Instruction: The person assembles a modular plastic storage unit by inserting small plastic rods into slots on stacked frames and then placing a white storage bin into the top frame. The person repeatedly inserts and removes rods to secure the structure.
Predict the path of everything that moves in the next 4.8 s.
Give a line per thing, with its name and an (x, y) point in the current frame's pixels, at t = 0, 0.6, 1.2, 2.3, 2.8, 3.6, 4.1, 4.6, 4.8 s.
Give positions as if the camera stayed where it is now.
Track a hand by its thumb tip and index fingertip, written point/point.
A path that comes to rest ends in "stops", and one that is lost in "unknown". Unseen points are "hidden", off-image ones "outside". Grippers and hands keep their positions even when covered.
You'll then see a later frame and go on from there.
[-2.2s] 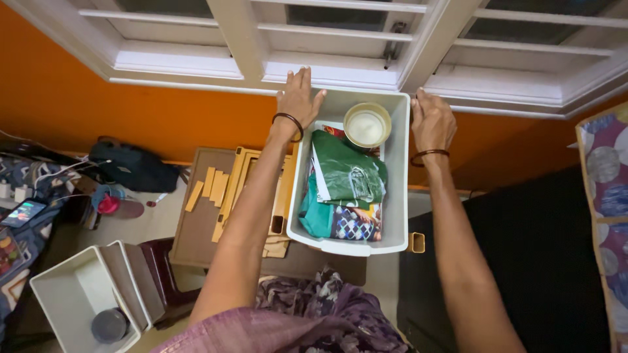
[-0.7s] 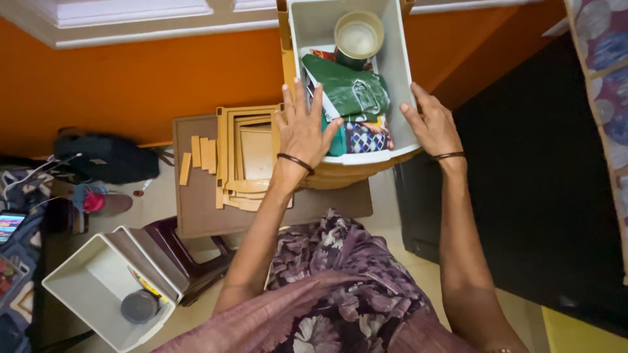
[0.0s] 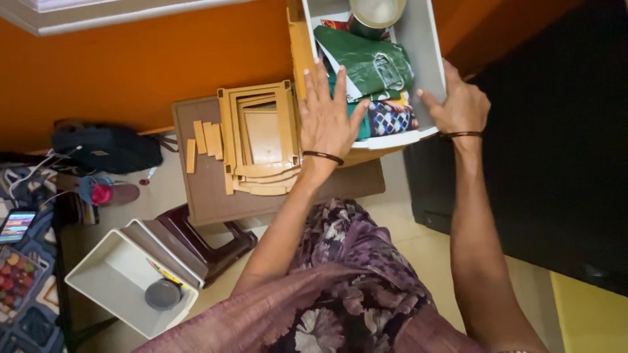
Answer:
yellow plastic rectangular frame: (259, 131) (259, 131) (259, 131) (259, 131) (259, 131) (259, 131) (249, 131) (245, 125) (241, 131)
left hand: (367, 100)/(338, 67) (361, 98)/(336, 65) (359, 97)/(336, 73) (243, 224)/(227, 216) (236, 224)/(227, 216) (206, 203)/(206, 194) (216, 168)/(207, 164) (209, 163)/(208, 158) (206, 171)/(204, 167)
right hand: (420, 93)/(441, 57) (422, 89)/(433, 68) (420, 84)/(434, 68) (408, 66)/(427, 41) (369, 135)/(365, 124) (272, 184)/(272, 175) (277, 161)/(286, 157) (274, 153)/(280, 147) (271, 158)/(276, 150)

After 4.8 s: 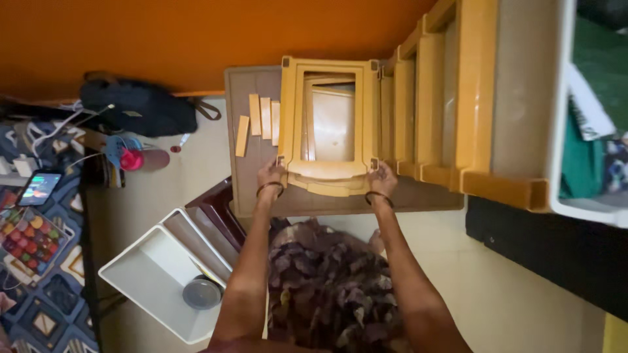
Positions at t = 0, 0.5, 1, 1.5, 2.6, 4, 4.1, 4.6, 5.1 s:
yellow plastic rectangular frame: (329, 119) (305, 148) (315, 155) (398, 118) outside outside outside outside outside
left hand: (283, 164)/(280, 157) (264, 226)/(255, 210) (275, 267)/(258, 244) (332, 277)/(313, 245) (618, 168)/(610, 117) (557, 113)/(542, 75) (555, 113)/(541, 75) (553, 113)/(539, 78) (537, 105)/(519, 71)
right hand: (370, 164)/(377, 155) (374, 209)/(381, 199) (422, 252)/(424, 228) (540, 277)/(549, 250) outside outside outside outside outside

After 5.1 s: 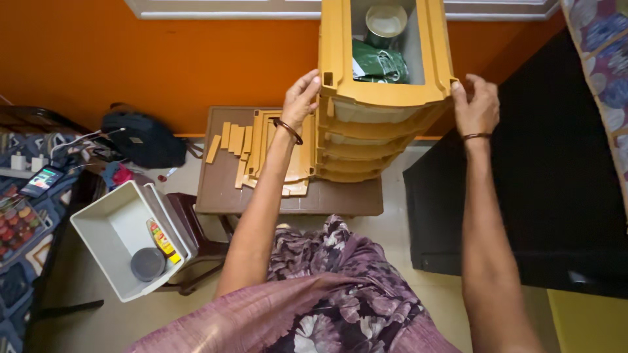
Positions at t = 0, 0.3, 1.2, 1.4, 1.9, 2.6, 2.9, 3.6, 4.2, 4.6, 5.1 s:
yellow plastic rectangular frame: (385, 41) (378, 37) (370, 31) (370, 30) (371, 33) (374, 33) (373, 33) (373, 37) (371, 35) stops
left hand: (316, 83)/(316, 75) (322, 104)/(318, 77) (330, 103)/(327, 84) (329, 103)/(325, 83) (329, 69)/(324, 48) (362, 57)/(353, 47) (360, 56)/(353, 50) (357, 57)/(349, 54) (351, 57)/(344, 53) (351, 58)/(343, 54) (352, 69)/(347, 39)
right hand: (456, 83)/(470, 74) (390, 91)/(394, 67) (339, 97)/(340, 79) (340, 98)/(340, 80) (342, 99)/(341, 82) (342, 106)/(344, 90) (432, 58)/(440, 47) (427, 57)/(442, 49) (422, 56)/(438, 45) (422, 56)/(439, 45) (425, 54)/(443, 44)

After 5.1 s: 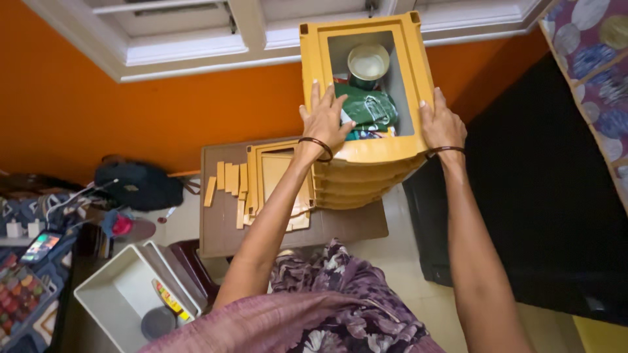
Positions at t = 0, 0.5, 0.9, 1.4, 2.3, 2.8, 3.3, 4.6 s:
left hand: (352, 125)/(342, 96) (343, 50)/(316, 19) (346, 52)/(317, 16) (347, 60)/(316, 18) (337, 59)/(306, 20) (336, 61)/(305, 23) (331, 53)/(306, 25) (345, 82)/(318, 55)
right hand: (423, 104)/(440, 88) (430, 102)/(446, 85) (431, 101)/(447, 84) (432, 100)/(449, 84) (382, 43)/(402, 6) (380, 50)/(404, 11) (382, 41)/(406, 7) (386, 51)/(404, 19)

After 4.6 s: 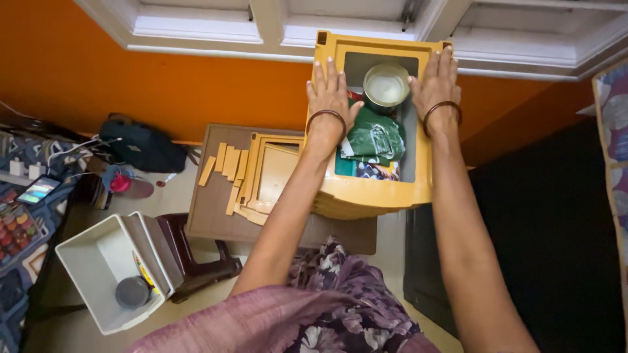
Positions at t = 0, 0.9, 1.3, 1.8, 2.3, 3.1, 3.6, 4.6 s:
left hand: (362, 105)/(339, 72) (367, 83)/(345, 45) (362, 78)/(338, 43) (360, 80)/(342, 40) (361, 85)/(339, 39) (374, 80)/(355, 38) (381, 167)/(373, 121) (377, 165)/(364, 132)
right hand: (411, 81)/(437, 51) (407, 87)/(440, 53) (403, 88)/(437, 53) (401, 75)/(425, 45) (400, 75)/(422, 44) (426, 149)/(443, 115) (435, 153)/(451, 122) (434, 148)/(446, 122)

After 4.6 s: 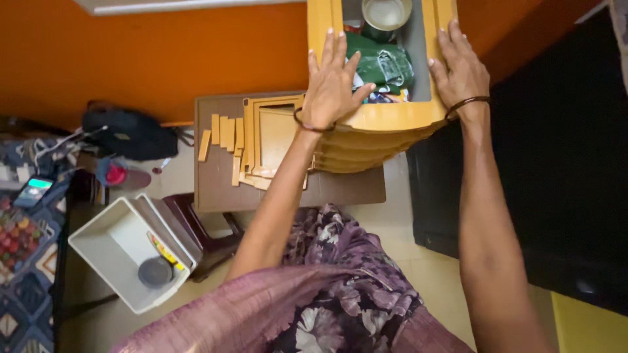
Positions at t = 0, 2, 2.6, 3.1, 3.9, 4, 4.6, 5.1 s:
left hand: (372, 88)/(356, 53) (266, 151)/(253, 131) (236, 179)/(225, 167) (232, 180)/(229, 174) (231, 180)/(226, 171) (231, 181)/(225, 173) (235, 191)/(230, 184) (243, 200)/(235, 188)
right hand: (432, 61)/(444, 28) (281, 151)/(271, 150) (237, 180)/(232, 174) (235, 180)/(232, 173) (232, 175)/(231, 168) (232, 177)/(230, 170) (233, 187)/(232, 178) (242, 198)/(240, 188)

